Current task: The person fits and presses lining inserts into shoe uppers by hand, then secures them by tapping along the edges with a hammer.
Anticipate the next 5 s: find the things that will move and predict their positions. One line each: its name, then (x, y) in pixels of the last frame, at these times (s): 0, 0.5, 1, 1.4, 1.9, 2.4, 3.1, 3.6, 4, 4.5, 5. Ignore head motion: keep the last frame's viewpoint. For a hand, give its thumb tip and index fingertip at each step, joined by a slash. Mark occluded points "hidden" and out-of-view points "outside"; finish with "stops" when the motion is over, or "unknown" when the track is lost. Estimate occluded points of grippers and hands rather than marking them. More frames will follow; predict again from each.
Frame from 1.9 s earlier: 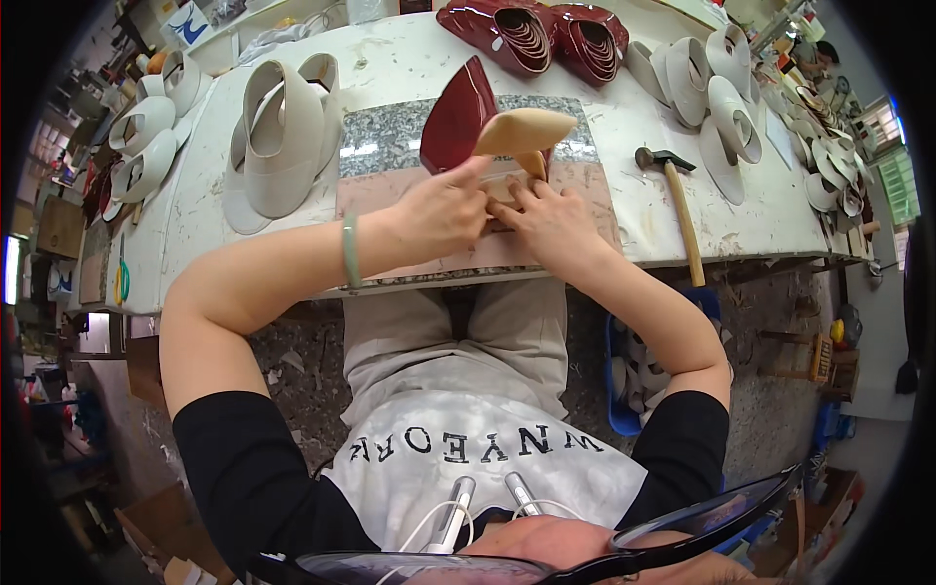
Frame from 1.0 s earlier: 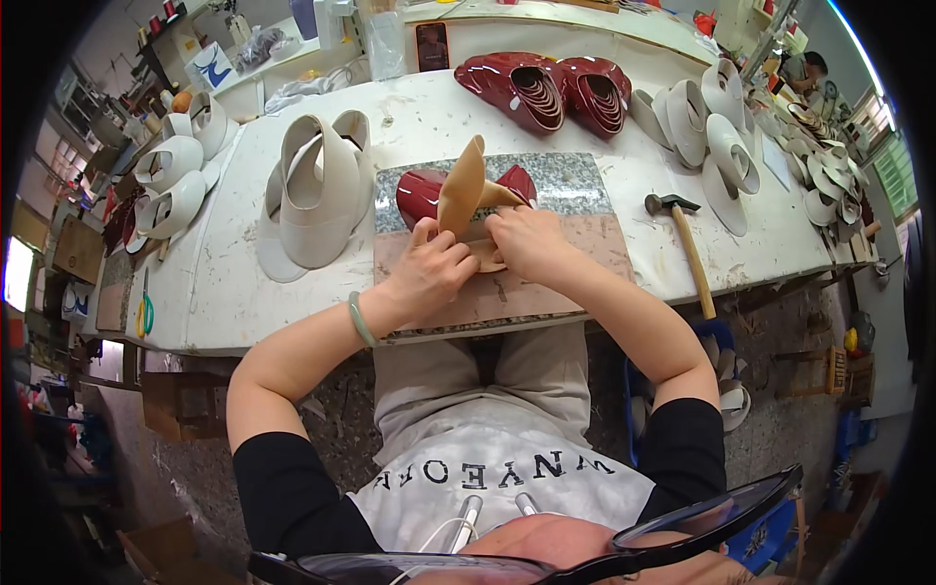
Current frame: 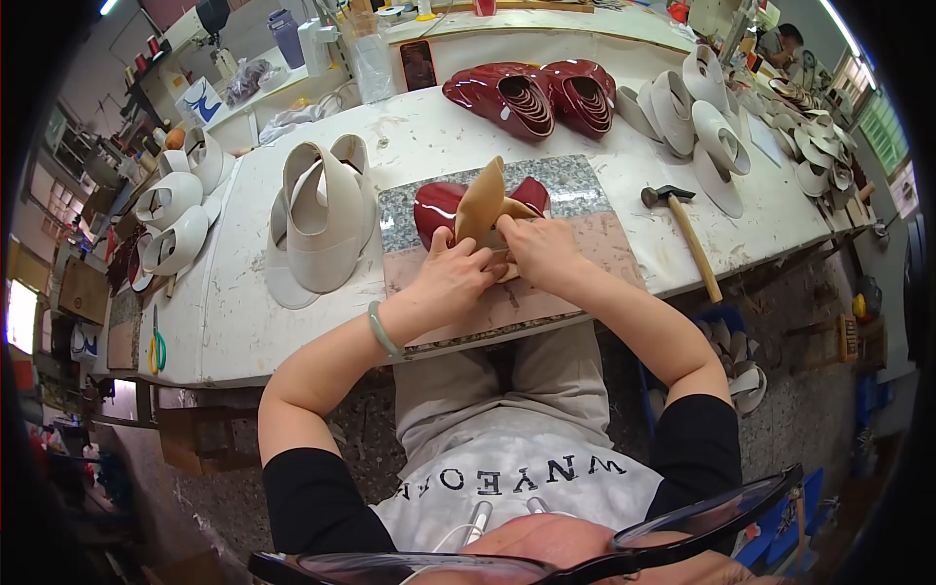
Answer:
red shoe upper with tan lining: (478, 214) (500, 197) (499, 195) (486, 235) (496, 245) (508, 254) (492, 259) (499, 239) (512, 237) (513, 246) (528, 270)
left hand: (473, 286)/(500, 273) (529, 275)/(515, 255) (463, 229)/(484, 216) (434, 257)/(461, 249) (469, 269)/(475, 265) (487, 283)/(493, 276) (455, 280)/(469, 275) (430, 249)/(415, 233) (514, 270)/(490, 245) (455, 250)/(450, 244) (512, 246)/(514, 234)
right hand: (512, 259)/(515, 240) (564, 254)/(546, 238) (503, 217)/(489, 220) (470, 289)/(463, 286) (511, 267)/(488, 289) (539, 256)/(493, 270) (499, 322)/(477, 309) (501, 286)/(504, 276) (521, 264)/(537, 246) (571, 244)/(569, 235) (536, 234)/(551, 234)

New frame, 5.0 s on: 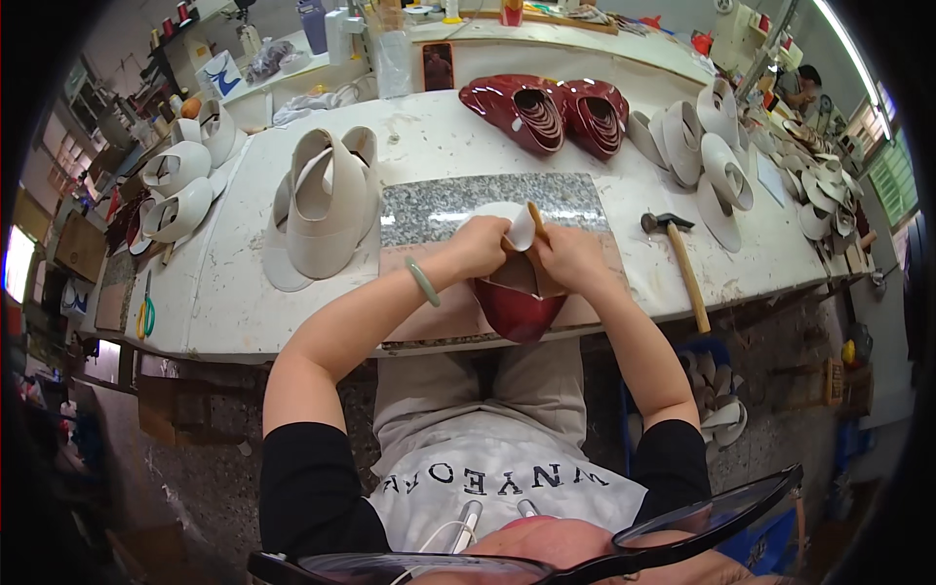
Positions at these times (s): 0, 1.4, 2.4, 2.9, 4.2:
red shoe upper with tan lining: (519, 278) (504, 313) (499, 295) (493, 299) (480, 292)
left hand: (506, 253)/(509, 241) (516, 288)/(515, 277) (501, 269)/(494, 258) (486, 277)/(483, 261) (453, 280)/(447, 263)
right hand: (531, 244)/(546, 246) (518, 289)/(530, 225) (556, 231)/(574, 192) (514, 274)/(522, 262) (491, 296)/(476, 273)

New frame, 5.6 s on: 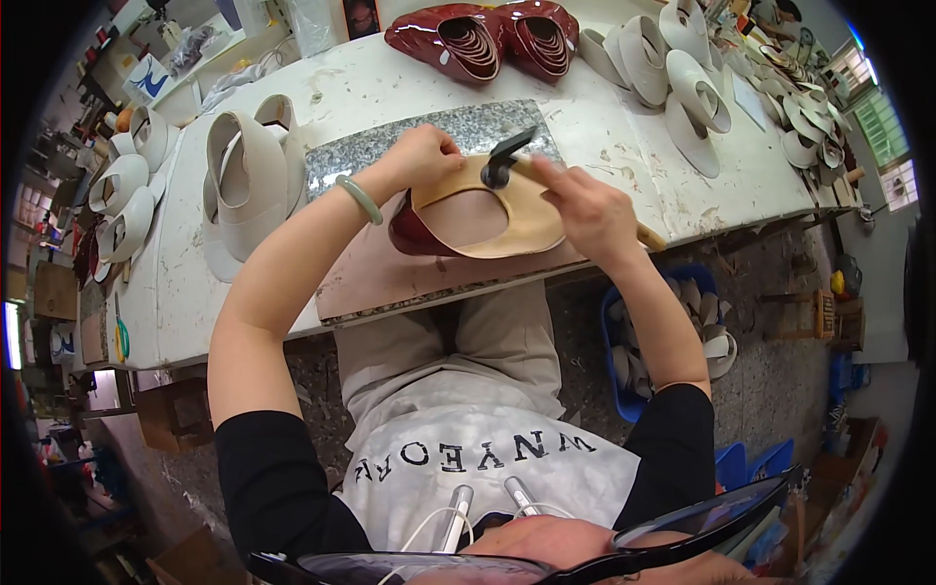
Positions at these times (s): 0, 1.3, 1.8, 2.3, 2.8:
red shoe upper with tan lining: (474, 214) (401, 181) (303, 266) (304, 281) (337, 254)
hammer with wooden handle: (550, 184) (449, 224) (416, 238) (421, 233) (411, 264)
left hand: (461, 160)/(452, 159) (342, 234)/(324, 230) (331, 306)/(308, 288) (281, 323)/(284, 309) (321, 303)/(322, 294)
right hand: (551, 195)/(537, 157) (455, 243)/(420, 216) (427, 252)/(381, 228) (432, 241)/(379, 225) (433, 272)/(385, 252)

